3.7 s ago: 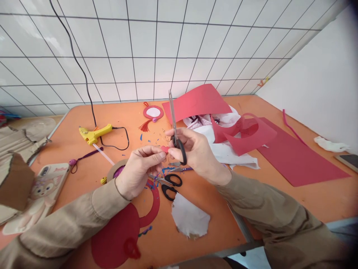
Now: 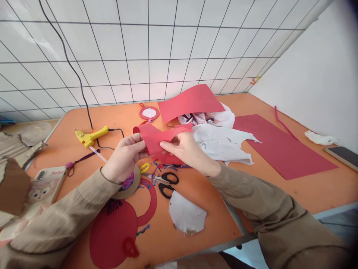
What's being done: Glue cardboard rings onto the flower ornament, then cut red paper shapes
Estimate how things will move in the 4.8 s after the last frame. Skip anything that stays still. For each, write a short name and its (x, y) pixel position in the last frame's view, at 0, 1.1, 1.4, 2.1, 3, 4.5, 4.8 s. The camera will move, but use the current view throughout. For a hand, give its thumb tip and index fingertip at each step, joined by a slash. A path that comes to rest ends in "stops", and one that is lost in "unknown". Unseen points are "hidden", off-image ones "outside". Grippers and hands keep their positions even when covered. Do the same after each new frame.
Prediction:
large black-handled scissors: (171, 152) (171, 152) (171, 152) (171, 152) (169, 154) (177, 143) (172, 142)
large jagged red paper scrap: (161, 142) (247, 65) (302, 57) (151, 128) (151, 130) (142, 123) (147, 128)
left hand: (154, 141)/(155, 139) (142, 132)/(143, 132) (139, 129)/(139, 130) (165, 149)/(161, 147) (153, 137)/(149, 136) (140, 128)/(137, 120) (148, 134)/(145, 121)
right hand: (159, 144)/(159, 145) (240, 81)/(261, 76) (282, 71)/(305, 76) (156, 145)/(162, 148) (176, 159)/(173, 154) (185, 155)/(173, 151) (181, 152)/(169, 148)

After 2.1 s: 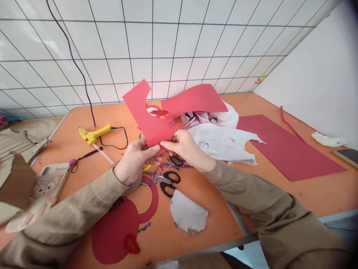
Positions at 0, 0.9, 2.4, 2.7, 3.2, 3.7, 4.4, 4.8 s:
large black-handled scissors: (175, 158) (171, 153) (180, 141) (175, 140) (177, 141) (182, 147) (182, 151) (186, 153)
large jagged red paper scrap: (154, 126) (153, 128) (144, 120) (150, 125) (150, 127) (158, 137) (161, 147) (166, 153)
left hand: (167, 147)/(163, 145) (155, 135)/(151, 134) (143, 126)/(140, 117) (151, 132)/(147, 119) (150, 133)/(148, 122) (156, 144)/(157, 124) (156, 154)/(164, 134) (156, 159)/(161, 134)
right hand: (158, 143)/(164, 146) (178, 157)/(174, 153) (188, 153)/(176, 149) (183, 150)/(172, 146) (174, 155)/(175, 147) (186, 162)/(177, 152) (186, 171)/(180, 158) (191, 169)/(193, 160)

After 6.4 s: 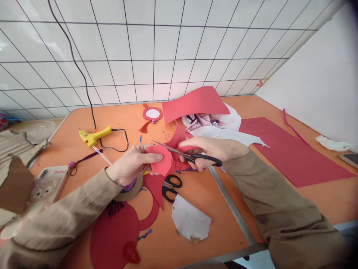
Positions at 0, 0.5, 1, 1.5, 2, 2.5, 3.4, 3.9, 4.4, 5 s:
large black-handled scissors: (186, 155) (184, 149) (182, 142) (179, 135) (182, 130) (183, 131) (183, 132) (186, 131) (183, 132) (185, 130)
rounded red paper piece: (160, 159) (161, 158) (157, 149) (165, 151) (167, 148) (167, 143) (168, 141) (169, 139) (167, 140) (156, 132)
left hand: (167, 157)/(165, 161) (168, 156)/(164, 158) (166, 150)/(156, 153) (169, 155)/(164, 155) (171, 156)/(163, 160) (172, 155)/(165, 160) (172, 154)/(164, 166) (169, 153)/(165, 165) (168, 152)/(165, 164) (159, 143)/(158, 151)

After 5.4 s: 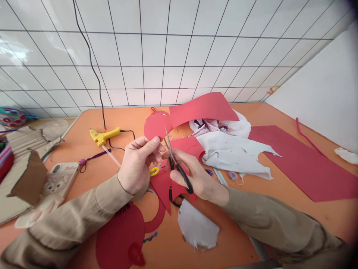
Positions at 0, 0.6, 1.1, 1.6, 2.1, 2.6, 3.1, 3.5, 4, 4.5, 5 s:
rounded red paper piece: (158, 126) (164, 134) (163, 134) (166, 132) stops
left hand: (163, 137)/(161, 146) (169, 144)/(166, 154) (168, 145)/(167, 155) (171, 146)/(169, 154) (169, 143)/(168, 152) (171, 145)/(169, 154) (169, 145)/(167, 155) stops
right hand: (165, 172)/(165, 164) (172, 170)/(168, 168) (174, 172)/(168, 169) (173, 170)/(174, 170) (172, 171)/(169, 167) (174, 170)/(172, 170) (171, 172)/(169, 171) (174, 167)/(175, 168) (175, 169)/(174, 169) (174, 169)/(171, 170) (172, 168)/(173, 169)

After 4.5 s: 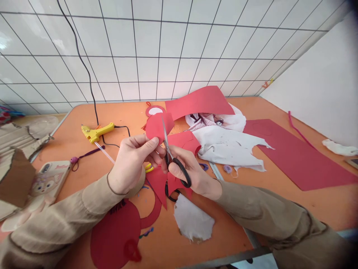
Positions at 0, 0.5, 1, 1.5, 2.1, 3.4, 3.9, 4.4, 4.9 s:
left hand: (162, 139)/(163, 150) (162, 139)/(163, 152) (163, 138)/(162, 149) (160, 138)/(162, 151) (160, 138)/(162, 150) (155, 137)/(156, 147) (160, 137)/(158, 150) (157, 135)/(156, 147) (155, 135)/(156, 144)
right hand: (168, 165)/(166, 165) (166, 163)/(168, 165) (167, 165)/(167, 167) (170, 166)/(167, 165) (171, 167)/(166, 164) (175, 169)/(168, 164) stops

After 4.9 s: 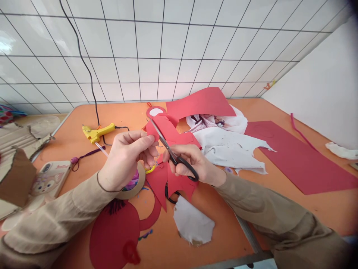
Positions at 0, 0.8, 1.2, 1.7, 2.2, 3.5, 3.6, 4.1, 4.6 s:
rounded red paper piece: (163, 129) (165, 132) (166, 135) (166, 136) (166, 136) (167, 128) (164, 125) (164, 127) (166, 130)
left hand: (155, 136)/(156, 146) (153, 136)/(154, 145) (152, 137)/(151, 150) (152, 135)/(153, 144) (151, 135)/(152, 146) (158, 141)/(154, 151) (159, 143)/(155, 153) (160, 143)/(159, 153) (160, 142)/(155, 158)
right hand: (176, 171)/(168, 166) (181, 174)/(170, 165) (184, 176)/(174, 165) (185, 177)/(174, 166) (185, 176)/(174, 165) (185, 175)/(174, 165) (185, 175)/(175, 166) (185, 176)/(174, 167) (182, 178)/(172, 168)

